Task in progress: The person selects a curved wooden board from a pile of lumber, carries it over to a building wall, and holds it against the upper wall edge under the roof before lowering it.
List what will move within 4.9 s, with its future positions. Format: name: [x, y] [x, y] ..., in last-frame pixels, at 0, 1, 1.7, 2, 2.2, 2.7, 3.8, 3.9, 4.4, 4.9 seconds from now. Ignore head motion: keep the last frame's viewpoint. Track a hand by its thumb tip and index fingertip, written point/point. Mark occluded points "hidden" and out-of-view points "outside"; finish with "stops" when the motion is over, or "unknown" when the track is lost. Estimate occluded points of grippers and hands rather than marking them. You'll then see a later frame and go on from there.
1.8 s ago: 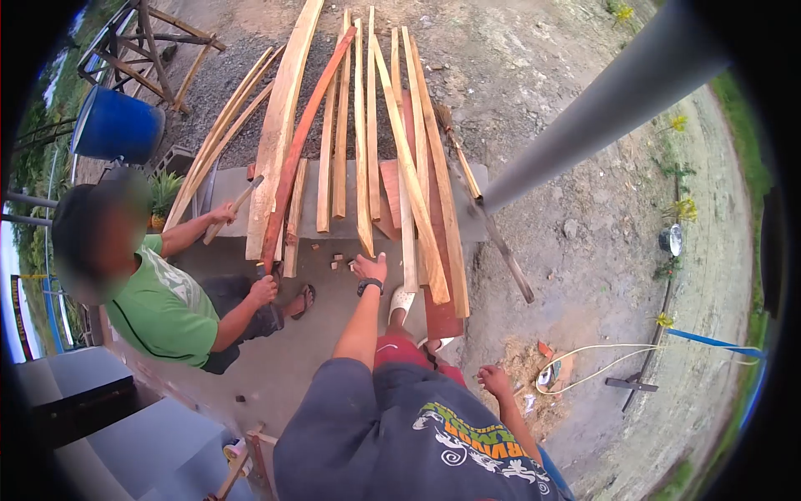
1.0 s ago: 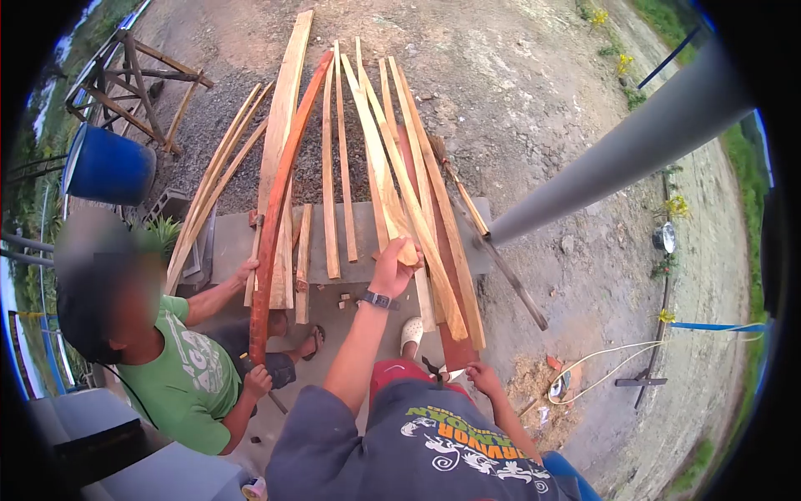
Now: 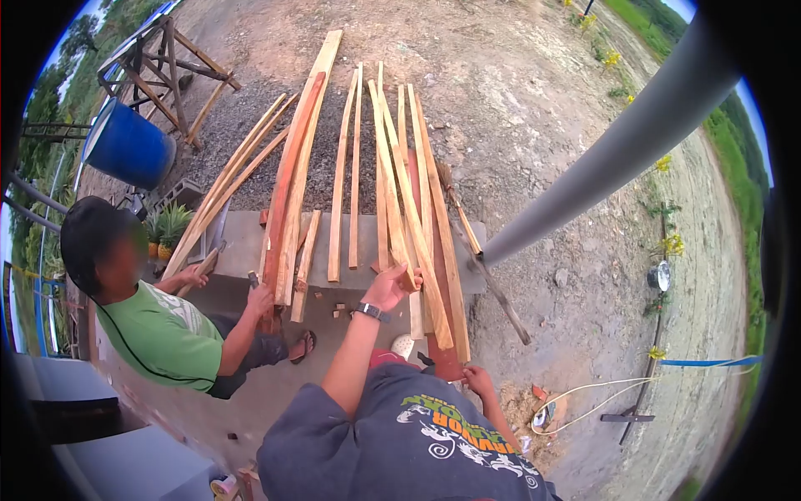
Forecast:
narrow pale wooden strip: [389, 188] [372, 192] [369, 200] stops
long curved light wooden board: [414, 223] [414, 223] [414, 223] [414, 223] [414, 223] [414, 223] [414, 223] [420, 227] [425, 227] [437, 250]
left hand: [401, 263]/[411, 264] [382, 293]/[367, 277] [385, 300]/[376, 290] [397, 268]/[382, 260] [396, 265]/[381, 256] [388, 265]/[381, 265] [442, 295]/[436, 292] [441, 291]/[443, 290] [448, 316]/[453, 314] [462, 330]/[457, 319]
right hand: [464, 370]/[464, 370] [466, 377]/[464, 378] [470, 390]/[469, 391] [463, 408]/[461, 407] [463, 417]/[461, 417] [465, 403]/[463, 403] [462, 388]/[462, 386] [471, 373]/[474, 368] [447, 340]/[459, 324] [455, 359]/[461, 347]

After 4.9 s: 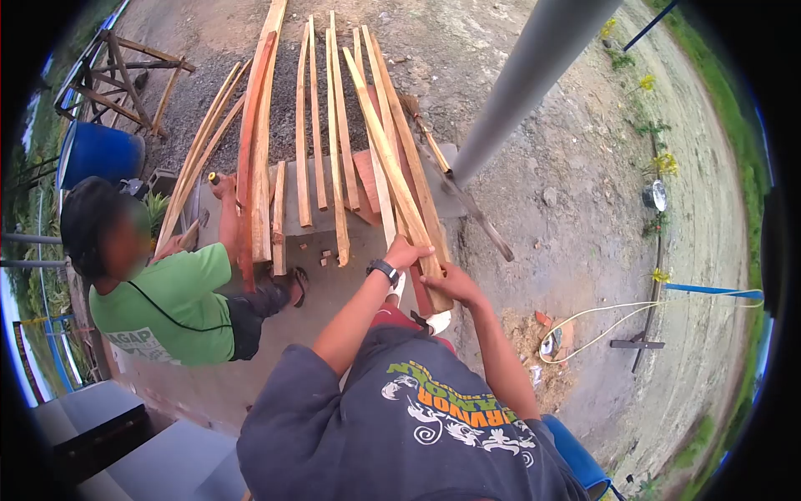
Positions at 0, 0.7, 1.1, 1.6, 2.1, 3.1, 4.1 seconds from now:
long curved light wooden board: [392, 169] [400, 186] [412, 255] [459, 387] [450, 480] outside outside
left hand: [430, 249]/[425, 239] [383, 184]/[386, 199] [397, 185]/[399, 192] [449, 318]/[451, 325] [456, 464]/[454, 464] outside outside
right hand: [423, 280]/[432, 267] [468, 369]/[485, 358] [480, 451]/[500, 434] outside outside outside outside

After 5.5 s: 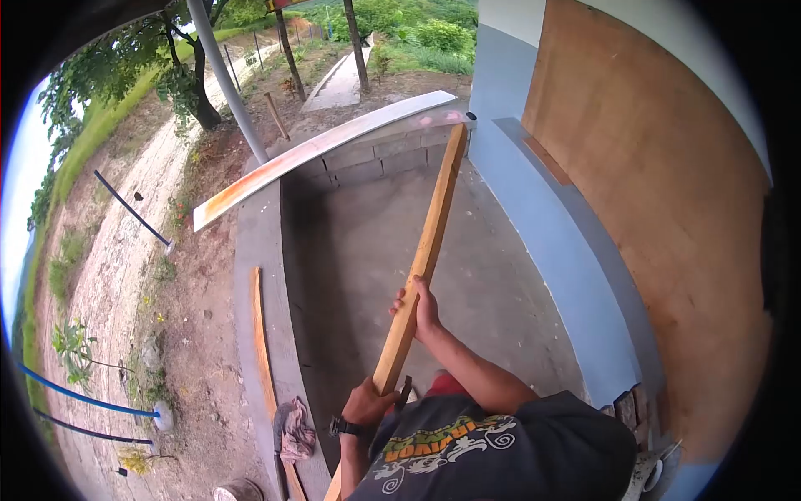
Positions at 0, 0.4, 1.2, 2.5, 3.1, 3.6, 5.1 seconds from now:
long curved light wooden board: [393, 357] [382, 228] [379, 102] outside outside outside outside
left hand: [397, 394]/[380, 391] [378, 238]/[364, 232] [412, 96]/[414, 98] outside outside outside outside
right hand: [418, 277]/[409, 286] [427, 189]/[418, 196] [451, 141]/[449, 140] outside [450, 59]/[454, 62] [478, 22]/[484, 25] outside

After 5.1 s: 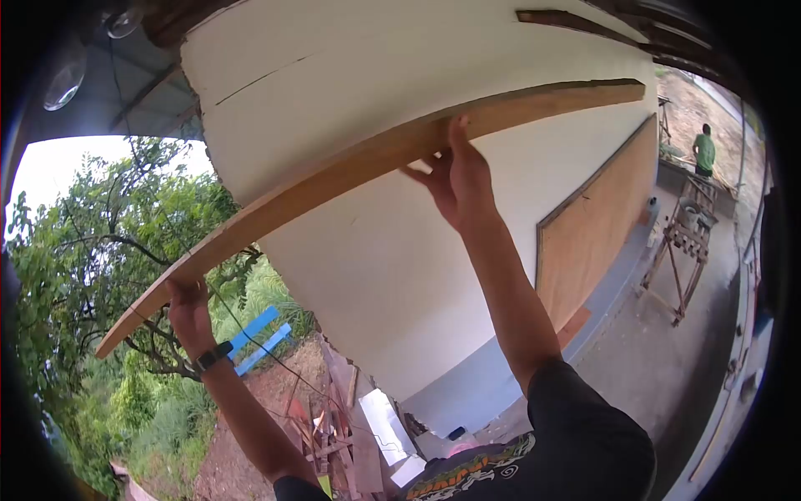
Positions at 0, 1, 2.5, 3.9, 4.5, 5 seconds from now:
long curved light wooden board: [319, 185] [207, 96] [223, 79] [173, 120] [143, 150] [159, 132]
left hand: [167, 286]/[174, 273] [67, 252]/[71, 244] [80, 234]/[77, 223] [74, 232]/[81, 218] stops
right hand: [446, 122]/[415, 137] [315, 34]/[309, 71] [411, 20]/[416, 28] [416, 20]/[419, 29] [433, 22]/[430, 26] [420, 18]/[422, 28]

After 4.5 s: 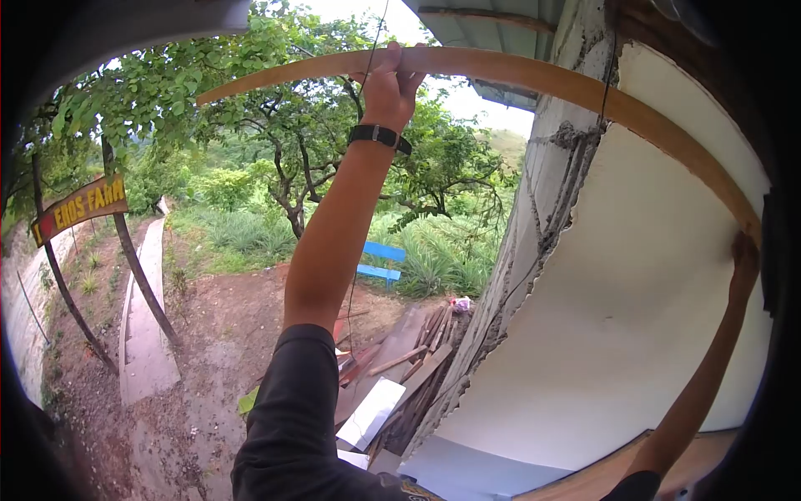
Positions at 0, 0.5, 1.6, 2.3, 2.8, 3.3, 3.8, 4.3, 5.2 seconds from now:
long curved light wooden board: [532, 75] [574, 87] [628, 112] [556, 88] [598, 109] [554, 85] [590, 89] [622, 100] [595, 97]
left hand: [392, 47]/[398, 44] [395, 47]/[403, 44] [386, 49]/[399, 47] [385, 55]/[394, 54] [381, 52]/[392, 65] [376, 44]/[391, 57] [362, 50]/[374, 43] [351, 37]/[368, 33] [375, 43]/[389, 41]
right hand: [750, 235]/[744, 231] [751, 230]/[745, 234] [751, 229]/[746, 235] [750, 235]/[744, 231] [749, 234]/[743, 236] [760, 212]/[750, 218] [754, 219]/[750, 217] [761, 235]/[755, 229] [755, 235]/[748, 232]

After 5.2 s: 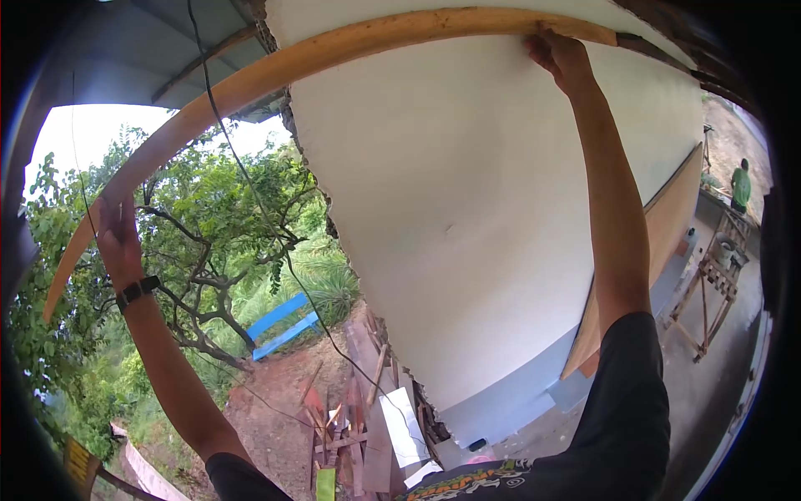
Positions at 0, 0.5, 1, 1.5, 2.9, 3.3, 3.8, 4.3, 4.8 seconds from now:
long curved light wooden board: [250, 83] [248, 79] [258, 72] [266, 68] [206, 103] [209, 101] [208, 102] [232, 86] [277, 63]

